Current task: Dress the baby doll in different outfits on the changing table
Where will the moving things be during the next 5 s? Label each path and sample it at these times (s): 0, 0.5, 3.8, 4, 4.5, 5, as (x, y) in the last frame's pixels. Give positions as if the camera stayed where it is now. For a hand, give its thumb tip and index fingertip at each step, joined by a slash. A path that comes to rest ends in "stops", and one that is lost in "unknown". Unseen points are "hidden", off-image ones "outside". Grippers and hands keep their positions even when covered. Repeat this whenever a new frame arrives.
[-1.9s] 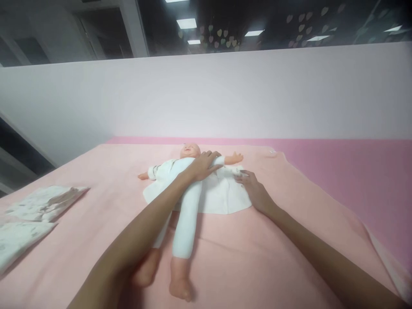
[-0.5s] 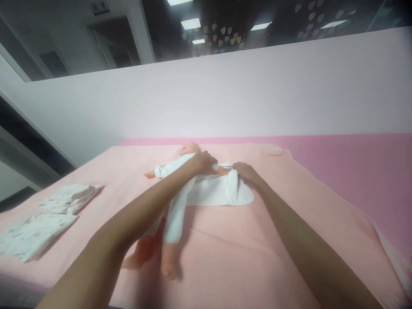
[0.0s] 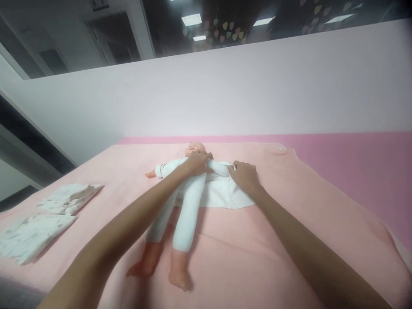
white baby shirt: (216, 188) (216, 189) (218, 182) (218, 182) (216, 181) (215, 178)
left hand: (215, 173)/(214, 161) (210, 170)/(217, 160) (152, 175)/(150, 167) (165, 161)/(167, 158) (208, 158)/(213, 154) (212, 160)/(220, 158)
right hand: (231, 167)/(233, 172) (216, 166)/(218, 171) (249, 171)/(248, 166) (221, 165)/(228, 168) (213, 162)/(216, 162) (209, 199)/(211, 201)

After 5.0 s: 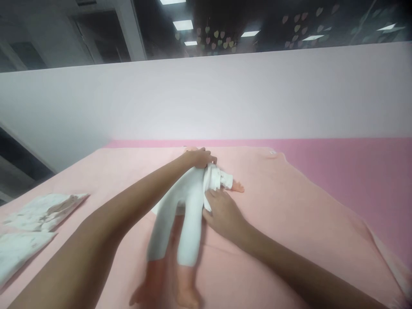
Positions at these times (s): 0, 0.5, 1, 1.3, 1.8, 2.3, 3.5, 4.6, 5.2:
white baby shirt: (211, 183) (213, 185) (215, 184) (216, 185) (216, 182) (220, 188) (216, 186) (217, 189) (219, 191)
left hand: (208, 165)/(215, 163) (212, 162)/(212, 162) (212, 157)/(212, 154) (216, 157)/(216, 160) (221, 153)/(221, 155) (224, 163)/(223, 163) (166, 220)/(172, 212) (154, 196)/(145, 200) (137, 204)/(131, 206)
right hand: (208, 206)/(209, 208) (218, 189)/(219, 194) (228, 181)/(226, 183) (228, 190)/(225, 190) (215, 186)/(216, 187) (233, 203)/(239, 188) (223, 216)/(212, 210) (228, 197)/(225, 194) (234, 193)/(235, 192)

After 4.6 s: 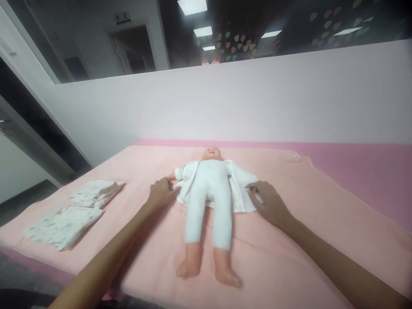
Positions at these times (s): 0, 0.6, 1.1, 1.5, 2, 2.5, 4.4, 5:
white baby shirt: (238, 185) (239, 187) (242, 187) (242, 187) (239, 186) (242, 182) (243, 187) (247, 184)
left hand: (180, 187)/(171, 189) (166, 192)/(161, 193) (192, 160)/(188, 167) (195, 161)/(192, 166) (188, 165)/(190, 164) (195, 207)/(198, 204) (192, 213)/(189, 216) (248, 213)/(240, 207)
right hand: (251, 191)/(248, 189) (256, 190)/(257, 189) (244, 163)/(247, 173) (233, 165)/(236, 167) (247, 177)/(247, 176) (238, 211)/(231, 210) (258, 193)/(264, 197) (266, 191)/(268, 193)

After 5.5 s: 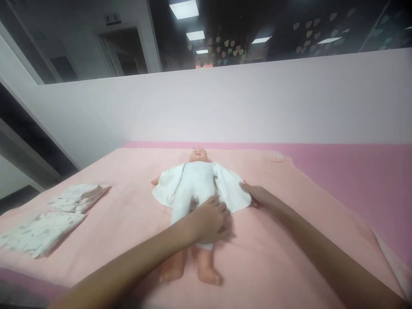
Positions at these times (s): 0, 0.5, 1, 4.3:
white baby shirt: (229, 187) (229, 187) (231, 190) (224, 174)
right hand: (238, 185)/(244, 197) (228, 168)/(235, 176) (212, 166)/(216, 168) unknown

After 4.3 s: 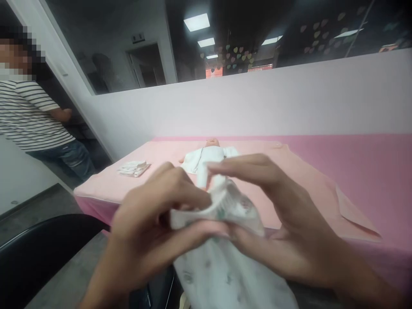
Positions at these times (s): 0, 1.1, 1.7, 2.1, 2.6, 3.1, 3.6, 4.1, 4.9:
patterned baby pants: (227, 249) (239, 269) (237, 252) (231, 265) (231, 238) (236, 240) (224, 185) (215, 171) (219, 168)
left hand: (225, 223)/(204, 213) (248, 232)/(237, 226) (262, 252)/(246, 229) (242, 219)/(235, 221) (248, 209)/(239, 215) (226, 211)/(221, 210) (209, 161)/(215, 163) (201, 152)/(210, 153) (211, 165)/(215, 168)
right hand: (226, 219)/(215, 179) (288, 285)/(285, 268) unknown

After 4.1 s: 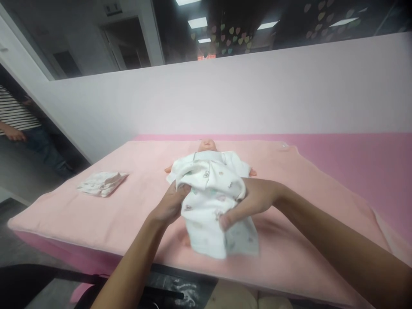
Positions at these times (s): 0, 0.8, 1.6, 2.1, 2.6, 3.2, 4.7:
patterned baby pants: (216, 208) (223, 201) (198, 234) (196, 234) (208, 213) (214, 212) (218, 210)
left hand: (192, 187)/(208, 178) (212, 214)/(217, 207) (189, 230)/(190, 223) (190, 230)/(191, 241) (183, 208)/(185, 200) (201, 193)/(204, 187) (215, 198)/(220, 195)
right hand: (228, 233)/(207, 220) (234, 197)/(234, 205) (196, 234)/(196, 221) (202, 235)/(200, 214) (205, 212)/(206, 204) (226, 179)/(227, 187) (226, 191)/(220, 197)

